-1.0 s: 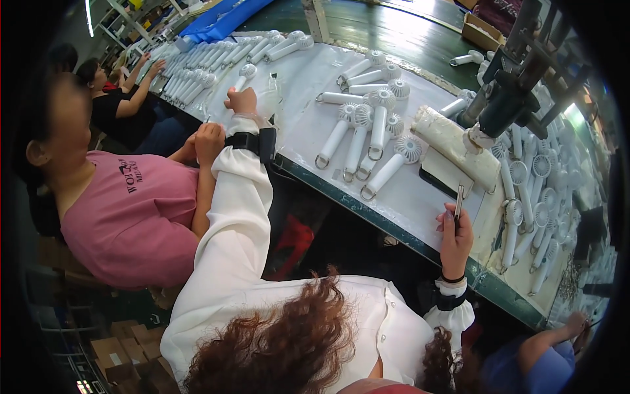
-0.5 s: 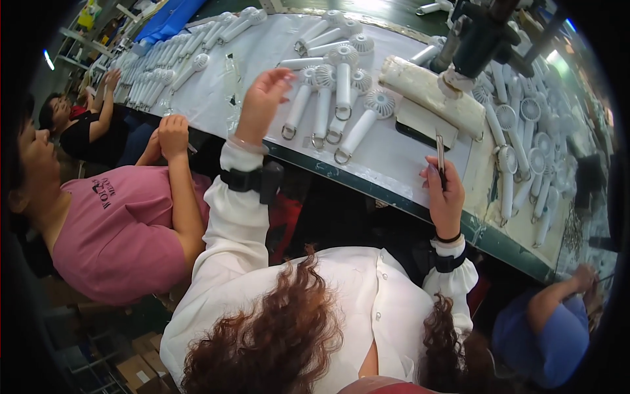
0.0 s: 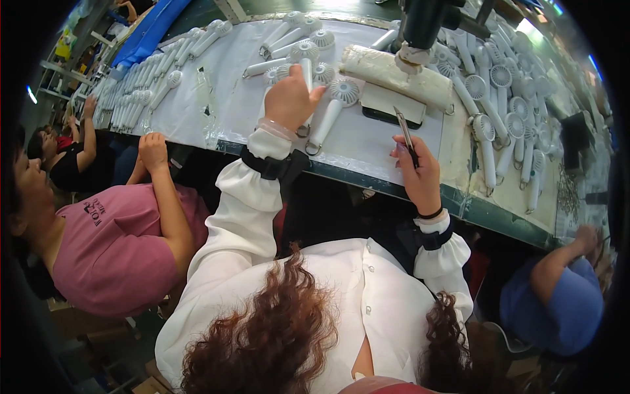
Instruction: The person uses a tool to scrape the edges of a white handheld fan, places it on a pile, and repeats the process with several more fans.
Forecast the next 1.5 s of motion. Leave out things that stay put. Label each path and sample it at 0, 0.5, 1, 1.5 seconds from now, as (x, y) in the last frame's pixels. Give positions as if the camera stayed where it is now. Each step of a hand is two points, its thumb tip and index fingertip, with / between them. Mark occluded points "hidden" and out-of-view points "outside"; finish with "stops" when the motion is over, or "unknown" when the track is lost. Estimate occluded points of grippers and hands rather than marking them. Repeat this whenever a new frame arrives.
white handheld fan: (306, 69) (325, 79) (348, 104) (367, 123)
slim metal utility knife: (406, 133) (409, 131) (400, 127) (421, 122)
left hand: (320, 87)/(296, 72) (332, 103)/(345, 91) (360, 133)/(368, 116) (360, 156)/(364, 138)
right hand: (401, 148)/(396, 139) (401, 148)/(393, 141) (394, 145)/(384, 142) (411, 138)/(403, 132)

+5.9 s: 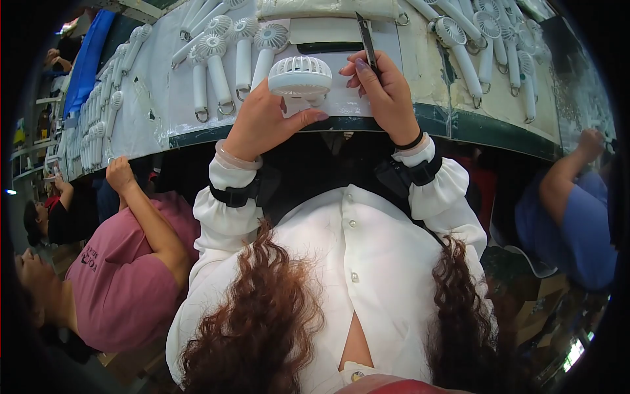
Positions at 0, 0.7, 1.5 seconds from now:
white handheld fan: (302, 85) (303, 60) (304, 79)
left hand: (323, 118)/(312, 81) (324, 92)/(312, 81) (319, 107)/(319, 80)

